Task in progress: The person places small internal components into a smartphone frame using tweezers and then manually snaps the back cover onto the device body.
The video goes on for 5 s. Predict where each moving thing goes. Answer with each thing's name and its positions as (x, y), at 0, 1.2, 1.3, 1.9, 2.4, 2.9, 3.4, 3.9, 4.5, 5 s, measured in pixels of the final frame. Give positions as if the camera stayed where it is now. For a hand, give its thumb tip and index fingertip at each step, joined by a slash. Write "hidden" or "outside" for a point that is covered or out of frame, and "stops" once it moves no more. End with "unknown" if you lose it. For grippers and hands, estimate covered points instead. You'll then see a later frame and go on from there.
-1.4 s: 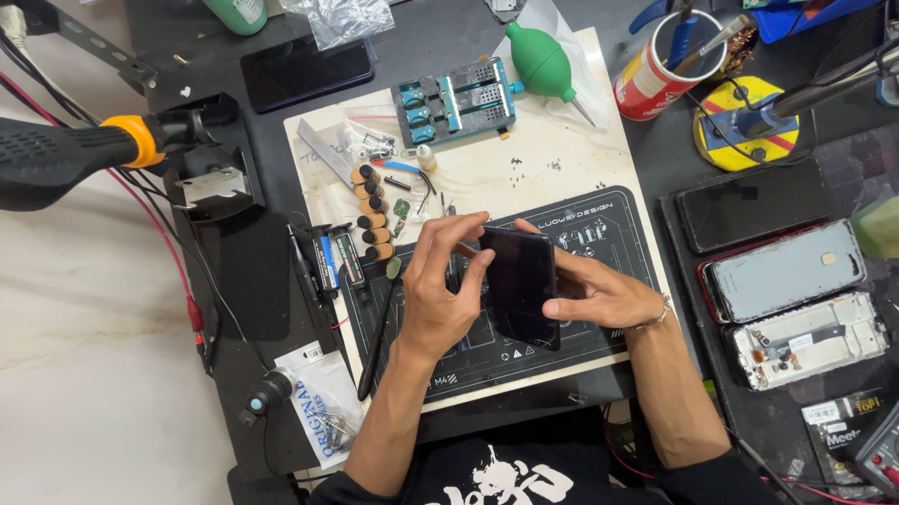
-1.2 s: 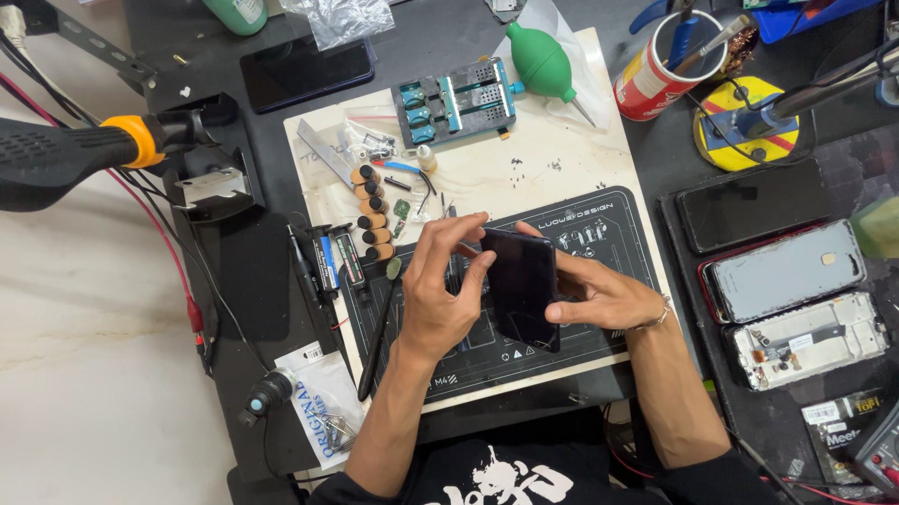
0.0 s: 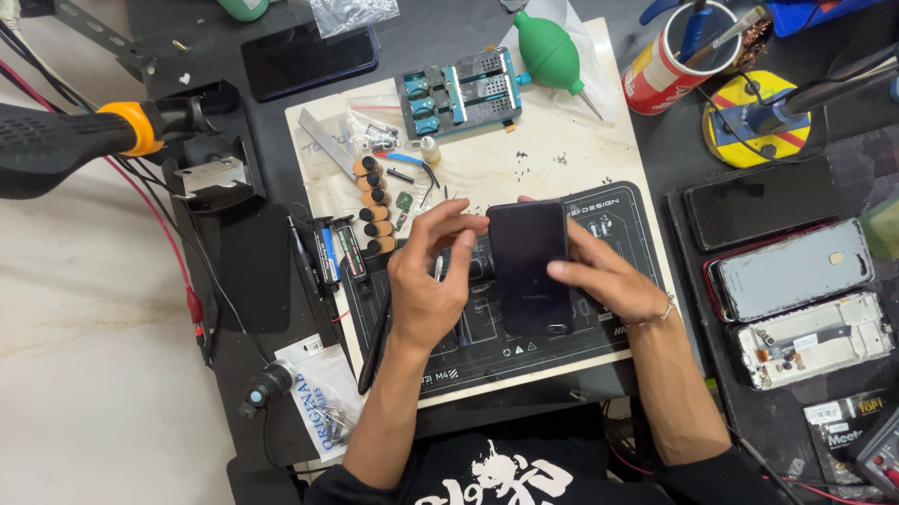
dark purple Oppo smartphone: (531, 269) (575, 239) (574, 240) (572, 240) (572, 240) (554, 261) (543, 276) (536, 281) (531, 289) (549, 297)
thin silver metal tool: hidden hidden hidden hidden hidden (440, 308) (442, 318) (465, 318) (465, 314) (457, 307)
left hand: (471, 234)/(461, 203) (445, 251)/(439, 232) (448, 250)/(441, 234) (447, 253)/(443, 228) (444, 252)/(440, 221) (456, 234)/(455, 222) (475, 251)/(479, 245) (482, 251)/(484, 250) (473, 246)/(474, 243) (484, 252)/(487, 241)
right hand: (546, 269)/(523, 203) (580, 225)/(555, 179) (578, 225)/(556, 175) (578, 227)/(557, 175) (581, 229)/(561, 182) (554, 250)/(538, 195) (544, 270)/(524, 217) (540, 277)/(525, 218) (543, 289)/(523, 233) (565, 285)/(537, 214)

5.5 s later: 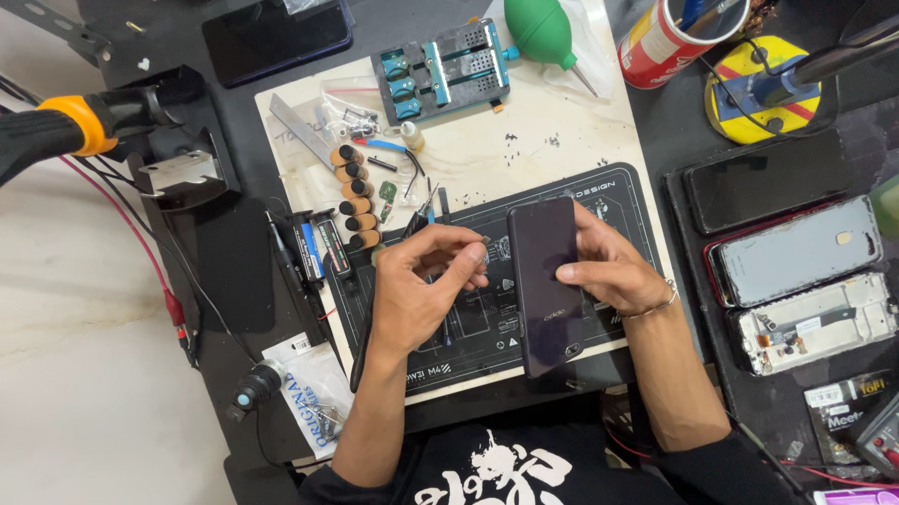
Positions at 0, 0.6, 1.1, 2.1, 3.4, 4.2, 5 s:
dark purple Oppo smartphone: (546, 286) (543, 262) (544, 251) (539, 241) (542, 249) (539, 253) (539, 256)
thin silver metal tool: (469, 293) (494, 277) (493, 270) hidden hidden hidden hidden
left hand: (478, 248)/(482, 240) (495, 279)/(497, 277) (494, 274)/(494, 269) (491, 261)/(489, 258) (495, 271)/(494, 268) (493, 272)/(494, 273) (495, 273)/(497, 277)
right hand: (560, 273)/(529, 198) (549, 251)/(538, 175) (546, 245)/(546, 165) (547, 248)/(553, 178) (552, 248)/(547, 190) (549, 256)/(545, 195) (551, 260)/(541, 206)

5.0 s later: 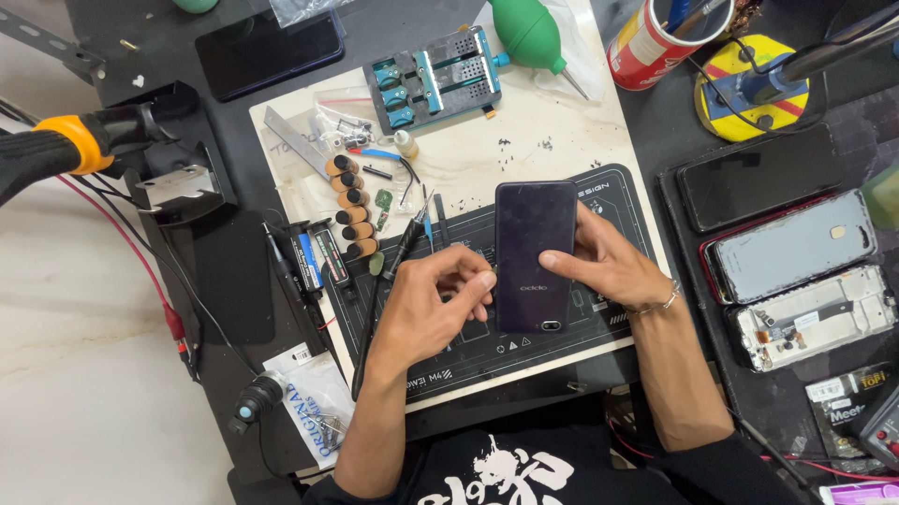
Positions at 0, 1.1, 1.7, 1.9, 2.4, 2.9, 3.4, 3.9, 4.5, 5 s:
thin silver metal tool: hidden hidden hidden hidden hidden (489, 291) (458, 339) (464, 344) (459, 344) hidden

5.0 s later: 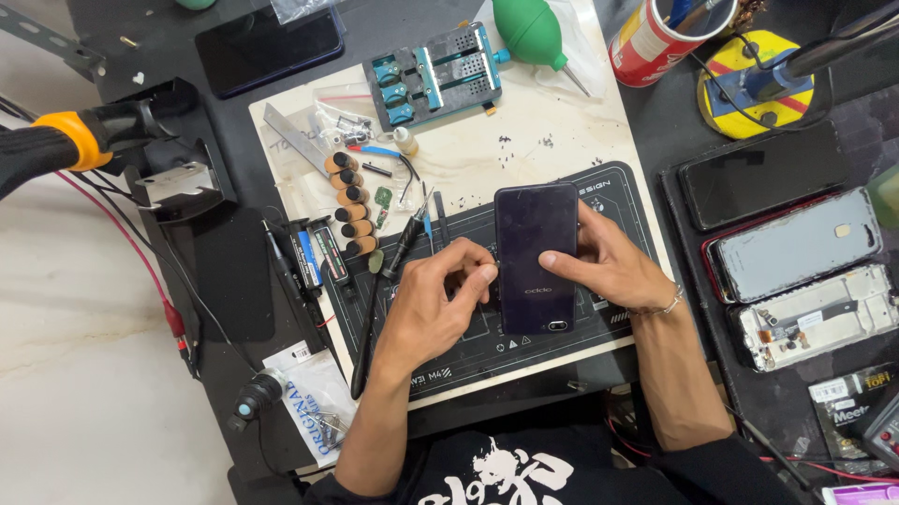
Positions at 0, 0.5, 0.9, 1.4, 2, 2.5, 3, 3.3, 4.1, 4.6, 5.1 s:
dark purple Oppo smartphone: (537, 260) (533, 261) (531, 258) (530, 263) (529, 265) (529, 264) (528, 262) (528, 262) (527, 265) (527, 270) (525, 276)
right hand: (545, 262)/(539, 206) (541, 263)/(533, 211) (539, 263)/(530, 211) (539, 267)/(530, 216) (538, 271)/(529, 217) (538, 272)/(528, 216) (538, 270)/(530, 214) (537, 270)/(529, 214) (539, 274)/(528, 221) (539, 277)/(526, 224) (538, 283)/(525, 235)

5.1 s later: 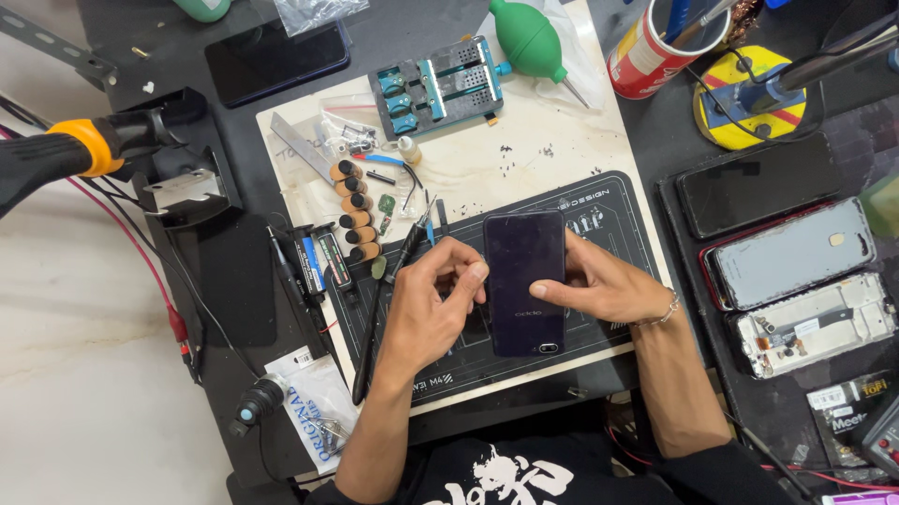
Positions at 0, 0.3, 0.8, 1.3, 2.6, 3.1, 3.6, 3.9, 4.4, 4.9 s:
right hand: (538, 292)/(525, 245) (538, 291)/(523, 245) (538, 294)/(523, 249) (538, 292)/(522, 242) (536, 299)/(520, 251) (537, 299)/(518, 249) (535, 299)/(516, 251) (534, 302)/(517, 260) (535, 306)/(515, 263) (534, 310)/(515, 269)

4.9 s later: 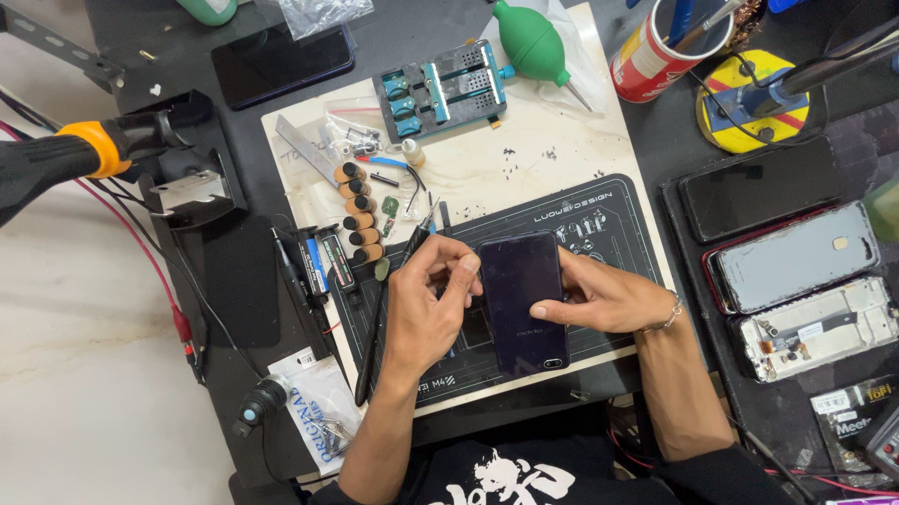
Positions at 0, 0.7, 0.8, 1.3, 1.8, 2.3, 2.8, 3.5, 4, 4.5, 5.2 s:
dark purple Oppo smartphone: (524, 303) (543, 289) (542, 292) (541, 298) (536, 299) (540, 307) (547, 318) (553, 327) (544, 314) (539, 314) (546, 301)
thin silver metal tool: hidden (443, 286) hidden hidden hidden hidden (433, 300) (421, 300) hidden hidden hidden
left hand: (476, 256)/(476, 265) (479, 267)/(478, 268) (478, 267)/(475, 268) (479, 267)/(478, 270) (479, 262)/(479, 268) (477, 269)/(474, 271) (474, 285)/(473, 281) (478, 293)/(474, 291) (477, 275)/(473, 275) (449, 245)/(451, 248) (437, 253)/(432, 253)
right hand: (538, 312)/(518, 271) (542, 266)/(523, 248) (542, 270)/(524, 246) (539, 280)/(522, 255) (538, 281)/(522, 253) (539, 291)/(522, 258) (541, 304)/(526, 280) (542, 315)/(540, 292) (539, 299)/(529, 281) (537, 301)/(514, 268) (559, 282)/(541, 252)

